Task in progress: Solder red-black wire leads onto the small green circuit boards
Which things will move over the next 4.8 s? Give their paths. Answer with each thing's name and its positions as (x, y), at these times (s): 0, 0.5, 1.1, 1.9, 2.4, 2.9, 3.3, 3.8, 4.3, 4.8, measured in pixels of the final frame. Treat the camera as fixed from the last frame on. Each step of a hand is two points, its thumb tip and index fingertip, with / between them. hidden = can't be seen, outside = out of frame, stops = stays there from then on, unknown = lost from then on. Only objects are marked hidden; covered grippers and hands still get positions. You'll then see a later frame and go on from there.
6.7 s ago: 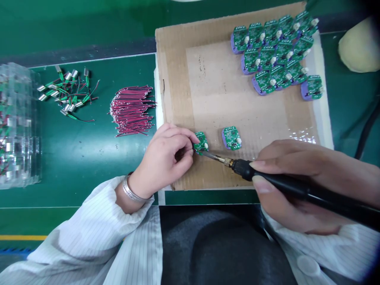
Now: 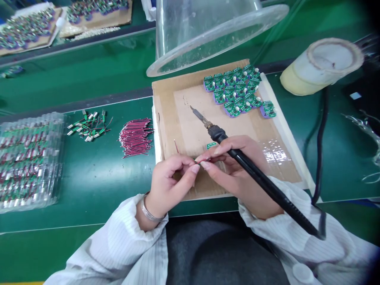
black soldering iron: (247, 165) (247, 165) (247, 167) (247, 167) (245, 171) (244, 172) (271, 157) (269, 162) (268, 165) (263, 172)
left hand: (197, 166)/(196, 173) (193, 163)/(193, 173) (200, 166)/(196, 165) (195, 166)/(196, 170) (197, 166)/(197, 170) (195, 164)/(195, 169) (187, 166)/(187, 171) (190, 165)/(189, 171) stops
right hand: (203, 165)/(217, 157) (207, 164)/(214, 154) (205, 160)/(214, 155) (203, 161)/(210, 157) (202, 160)/(206, 160) (200, 160)/(203, 160) (232, 156)/(227, 144) unknown

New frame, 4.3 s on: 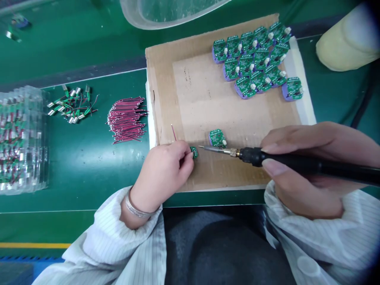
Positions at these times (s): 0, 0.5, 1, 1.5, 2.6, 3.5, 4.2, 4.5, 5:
black soldering iron: (294, 163) (283, 171) (280, 170) (283, 171) (279, 170) (281, 171) (282, 172) (280, 172) (277, 172)
right hand: (256, 165)/(266, 154) (248, 165)/(251, 160) (245, 165)/(249, 162) (254, 166)/(253, 158) (243, 165)/(247, 160) (255, 164)/(254, 158) (249, 164)/(252, 160) (246, 165)/(249, 161) (243, 165)/(247, 161)

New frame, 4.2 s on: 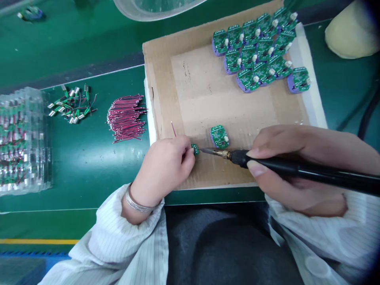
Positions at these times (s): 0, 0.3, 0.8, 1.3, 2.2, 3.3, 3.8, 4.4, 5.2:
black soldering iron: (289, 168) (286, 168) (284, 168) (287, 168) (285, 167) (295, 169) (301, 170) (376, 184) (339, 160)
small green circuit board with purple base: (194, 149) (194, 149) (194, 149) (194, 149) (194, 149) (194, 149) (194, 149) (161, 184) hidden
left hand: (190, 151)/(185, 160) (190, 151)/(187, 159) (190, 150)/(186, 158) (189, 151)/(184, 160) (190, 152)/(187, 159) (189, 152)/(187, 160) (189, 152)/(187, 160) (152, 163)/(161, 164) (226, 154)/(223, 128)

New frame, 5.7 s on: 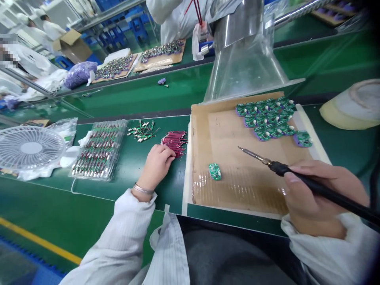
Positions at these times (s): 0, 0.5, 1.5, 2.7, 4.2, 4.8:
black soldering iron: (308, 183) (265, 189) (265, 187) (276, 196) (273, 197) (270, 196)
red-black wire lead: hidden (175, 153) (212, 177) hidden hidden hidden
left hand: (173, 156)/(174, 158) (178, 151)/(179, 153) (211, 175)/(211, 178) (213, 176)/(214, 181) stops
right hand: (283, 172)/(288, 172) (240, 176)/(233, 166) (233, 173)/(228, 166) (258, 192)/(255, 187) (257, 192)/(253, 189) (256, 191)/(252, 187)

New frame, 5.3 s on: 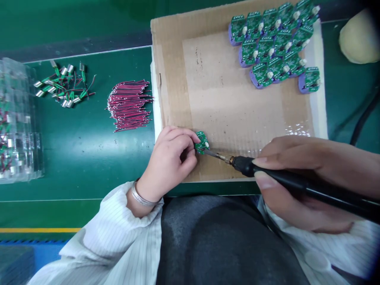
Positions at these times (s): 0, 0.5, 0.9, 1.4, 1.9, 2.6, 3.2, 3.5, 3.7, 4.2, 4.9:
black soldering iron: (275, 162) (267, 149) (220, 159) (225, 155) (265, 146) (321, 145) (318, 143) (329, 142) (317, 148) (324, 145) (319, 147)
small green circuit board with purple base: (201, 142) (201, 142) (199, 145) (204, 151) (204, 147) hidden hidden hidden hidden hidden hidden
red-black wire lead: hidden hidden (180, 151) (193, 132) (200, 122) stops
small USB connector with wires: hidden hidden hidden hidden (146, 134) (239, 139) (240, 139) (238, 141) (237, 139) (241, 143) (235, 141)
left hand: (191, 150)/(193, 156) (190, 150)/(194, 156) (163, 148)/(165, 149) (74, 103)/(75, 102) (140, 138)/(141, 129) (229, 149)/(226, 149) (229, 147)/(232, 154) (228, 148)/(230, 155) (231, 145)/(230, 153) (234, 144)/(231, 156) (225, 148)/(226, 152)

